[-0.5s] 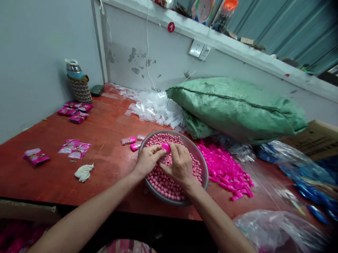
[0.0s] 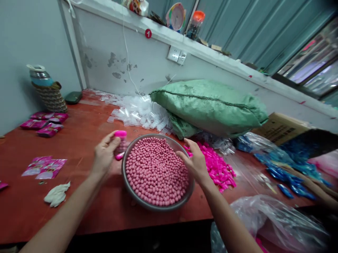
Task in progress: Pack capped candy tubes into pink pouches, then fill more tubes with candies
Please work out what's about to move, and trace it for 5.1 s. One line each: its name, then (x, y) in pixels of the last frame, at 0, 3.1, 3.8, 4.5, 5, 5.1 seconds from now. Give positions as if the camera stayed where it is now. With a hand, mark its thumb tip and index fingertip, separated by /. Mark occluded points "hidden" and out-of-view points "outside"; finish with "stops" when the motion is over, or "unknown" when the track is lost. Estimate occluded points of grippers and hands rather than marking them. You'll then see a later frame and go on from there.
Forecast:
clear candy tube with pink cap: (120, 141) (117, 149) stops
clear plastic tube: hidden (168, 157) (157, 166) (163, 168) stops
right hand: (179, 152)/(184, 139) (169, 159)/(168, 162) (162, 173)/(161, 171) (169, 171)/(161, 161) (207, 176)/(204, 172) (206, 177)/(203, 172)

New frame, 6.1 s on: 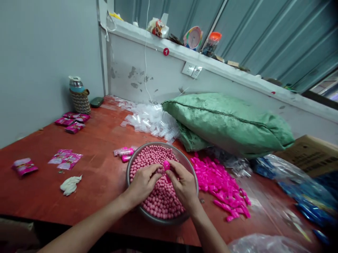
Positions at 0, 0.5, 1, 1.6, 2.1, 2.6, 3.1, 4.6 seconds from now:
clear plastic tube: (163, 170) (161, 170) (160, 179) (161, 173) (164, 180) (146, 150) (123, 134) (123, 134)
pink tube cap: (166, 165) (164, 166) (164, 176) (165, 170) (167, 177) (150, 148) (124, 131) (124, 131)
left hand: (162, 172)/(167, 167) (160, 175)/(165, 169) (159, 179)/(164, 173) (155, 172)/(161, 169) (157, 177)/(164, 171) (143, 151)/(146, 144) (133, 152)/(134, 147) (164, 167)/(164, 169)
right hand: (168, 171)/(166, 162) (167, 170)/(163, 160) (168, 183)/(162, 173) (167, 182)/(164, 165) (164, 175)/(157, 175) (169, 145)/(164, 143) (170, 137)/(166, 136) (171, 158)/(162, 155)

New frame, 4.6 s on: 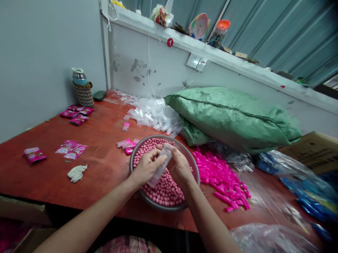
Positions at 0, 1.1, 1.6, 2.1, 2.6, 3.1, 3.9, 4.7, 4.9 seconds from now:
clear plastic tube: (168, 149) (170, 161) (176, 147) (160, 163) (170, 157) (171, 164) (172, 162) (173, 169) (169, 165)
clear plastic tube: (163, 159) (169, 175) (161, 147) (165, 146) stops
clear plastic tube: (158, 170) (166, 192) (156, 163) (162, 156) (167, 151) stops
clear plastic tube: (153, 181) (163, 207) (152, 175) (158, 167) (162, 161) (166, 157) stops
left hand: (167, 156)/(167, 159) (172, 170)/(174, 164) (159, 150)/(161, 152) unknown
right hand: (174, 148)/(165, 146) (171, 155)/(163, 160) (179, 147)/(175, 144) (162, 167)/(159, 169) (166, 165)/(167, 157) (175, 169)/(171, 163) (174, 169)/(174, 163) (175, 175)/(176, 171) (190, 176)/(191, 168)

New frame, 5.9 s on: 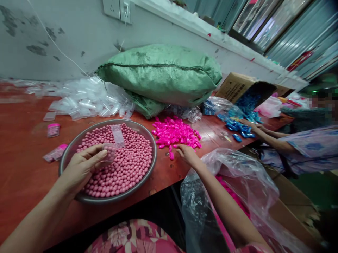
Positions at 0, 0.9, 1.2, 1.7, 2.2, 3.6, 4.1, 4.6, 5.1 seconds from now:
clear plastic tube: (108, 154) (125, 156) (123, 160) (122, 156) (126, 159) (49, 168) stops
pink tube cap: (176, 147) (128, 152) (126, 157) (124, 153) (127, 156) (50, 175) stops
clear plastic tube: (116, 130) (116, 130) (116, 130) (116, 130) (116, 130) (116, 129) (125, 127) (123, 156) (112, 149)
clear plastic tube: (118, 138) (118, 138) (118, 138) (118, 138) (118, 138) (119, 138) (121, 148) (108, 137) (114, 140)
clear plastic tube: (120, 143) (120, 143) (120, 143) (120, 143) (120, 143) (121, 145) (120, 160) (106, 144) (118, 143)
left hand: (108, 151)/(110, 146) (111, 163)/(120, 153) (105, 166)/(115, 157) (100, 162)/(110, 152) (105, 166)/(112, 156) (89, 143)/(89, 131) (112, 150)/(116, 152) (99, 133)/(102, 130) (105, 155)/(113, 151)
right hand: (177, 150)/(174, 149) (117, 160)/(117, 153) (112, 167)/(115, 163) (113, 165)/(110, 154) (116, 153)/(110, 156) (108, 131)/(111, 132) (122, 125)/(118, 128) (124, 158)/(124, 163) (110, 157)/(113, 151)

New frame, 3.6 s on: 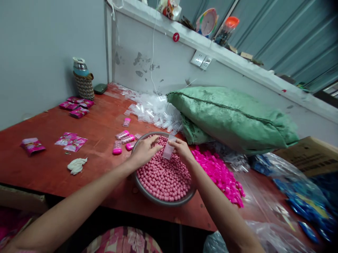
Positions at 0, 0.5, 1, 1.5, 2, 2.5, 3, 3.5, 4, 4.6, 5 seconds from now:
clear plastic tube: (171, 141) (182, 144) (165, 166) (169, 157) (169, 162) (159, 159) (167, 162) (166, 162) (158, 155) (163, 162) (162, 162)
pink tube cap: hidden hidden hidden hidden hidden hidden (225, 194) (186, 165) (177, 162) (167, 162) (166, 161)
clear plastic tube: (168, 149) (172, 159) (161, 144) (163, 148) stops
clear plastic tube: (167, 155) (167, 168) (158, 148) (165, 153) stops
left hand: (162, 146)/(162, 137) (175, 159)/(173, 161) (164, 140)/(164, 138) (169, 160)/(171, 160) (173, 166)/(175, 165) (174, 162)/(168, 157) (175, 161)/(174, 159) (173, 162)/(175, 162) (161, 156)/(164, 152) (165, 163)/(170, 159) (164, 162)/(169, 157)
right hand: (169, 141)/(167, 142) (186, 143)/(180, 143) (168, 168)/(166, 172) (170, 163)/(172, 159) (177, 170)/(173, 164) (201, 176)/(198, 170) (225, 192)/(223, 188) (193, 168)/(189, 162) (177, 166)/(172, 156) (169, 166)/(167, 159) (168, 167)/(165, 158)

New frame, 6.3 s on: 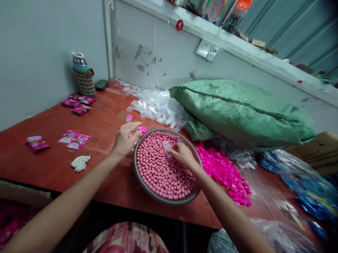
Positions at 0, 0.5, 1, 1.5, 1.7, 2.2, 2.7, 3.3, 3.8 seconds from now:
clear plastic tube: (138, 131) (120, 125) stops
pink tube cap: (143, 129) (123, 121) stops
clear plastic tube: (167, 148) (172, 151) (183, 153) (167, 158) (172, 152) (171, 155) (166, 157) (169, 159) (168, 159)
clear plastic tube: (168, 152) (169, 146) (168, 136) hidden hidden hidden (181, 155) stops
pink tube cap: hidden hidden hidden hidden hidden hidden (250, 205) (226, 195) (222, 198)
left hand: (143, 132)/(145, 125) (170, 148)/(170, 141) (168, 135)/(167, 129) (163, 145)/(165, 136) (171, 155)/(174, 147) (174, 159)/(176, 159) (174, 159)/(172, 153) (178, 161)/(173, 155) (175, 162)/(174, 156)
right hand: (168, 149)/(173, 148) (171, 157)/(170, 155) (183, 159)/(180, 158) (169, 163)/(167, 160) (169, 161)/(167, 154) (178, 160)/(172, 155) (205, 172)/(201, 166) (230, 198)/(228, 200) (224, 194)/(227, 198)

